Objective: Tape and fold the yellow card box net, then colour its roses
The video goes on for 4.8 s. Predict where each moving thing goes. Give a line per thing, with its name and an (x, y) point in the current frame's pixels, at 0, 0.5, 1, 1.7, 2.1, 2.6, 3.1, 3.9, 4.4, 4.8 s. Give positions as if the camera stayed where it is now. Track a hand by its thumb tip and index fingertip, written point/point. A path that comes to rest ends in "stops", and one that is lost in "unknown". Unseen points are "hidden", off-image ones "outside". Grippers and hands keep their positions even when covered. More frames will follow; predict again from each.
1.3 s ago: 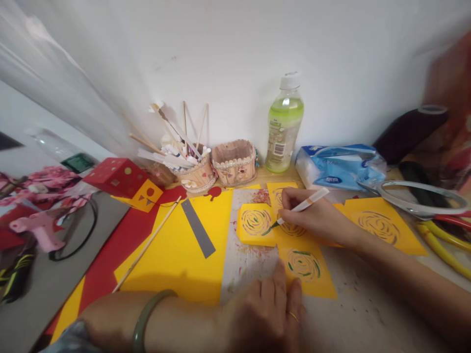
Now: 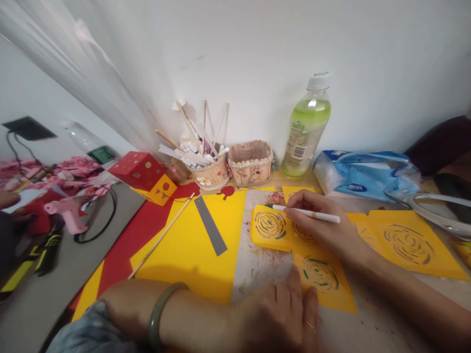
white brush marker with green tip: (303, 213) (324, 205) (294, 224) (407, 163) (388, 232) (374, 238) (376, 241) (359, 238) (353, 237) (354, 241)
left hand: (314, 305)/(311, 288) (313, 304)/(312, 288) (316, 306)/(313, 288) (318, 311)/(313, 291) (321, 311)/(315, 292) (322, 312)/(315, 291) (321, 310)/(315, 292) (327, 314)/(317, 295) (324, 313)/(317, 294) (322, 313)/(316, 292)
right hand: (286, 207)/(290, 213) (300, 193)/(306, 207) (280, 221)/(276, 224) (375, 153)/(369, 166) (347, 224)/(364, 231) (342, 223)/(362, 239) (347, 224)/(368, 242) (331, 224)/(349, 238) (325, 225)/(340, 239) (325, 226)/(342, 241)

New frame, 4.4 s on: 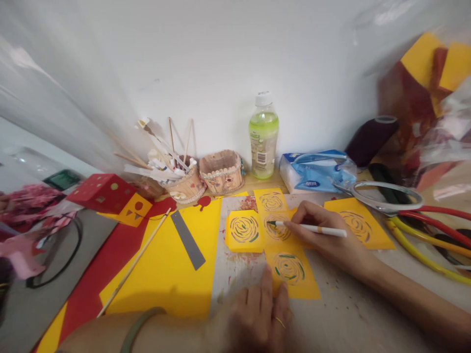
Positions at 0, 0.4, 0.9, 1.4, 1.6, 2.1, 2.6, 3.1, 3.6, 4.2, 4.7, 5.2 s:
white brush marker with green tip: (308, 227) (309, 231) (310, 225) (309, 226) (310, 225) (308, 226) (309, 228) (313, 231) (311, 230) (314, 233) (335, 216) (330, 221)
right hand: (286, 221)/(299, 231) (285, 222)/(300, 232) (287, 217)/(302, 228) (285, 219)/(301, 229) (286, 217)/(301, 228) (285, 220)/(301, 229) (286, 220)/(300, 231) (287, 224)/(303, 233) (287, 223)/(302, 233) (290, 225)/(305, 234) (305, 209)/(321, 217) (305, 217)/(318, 224)

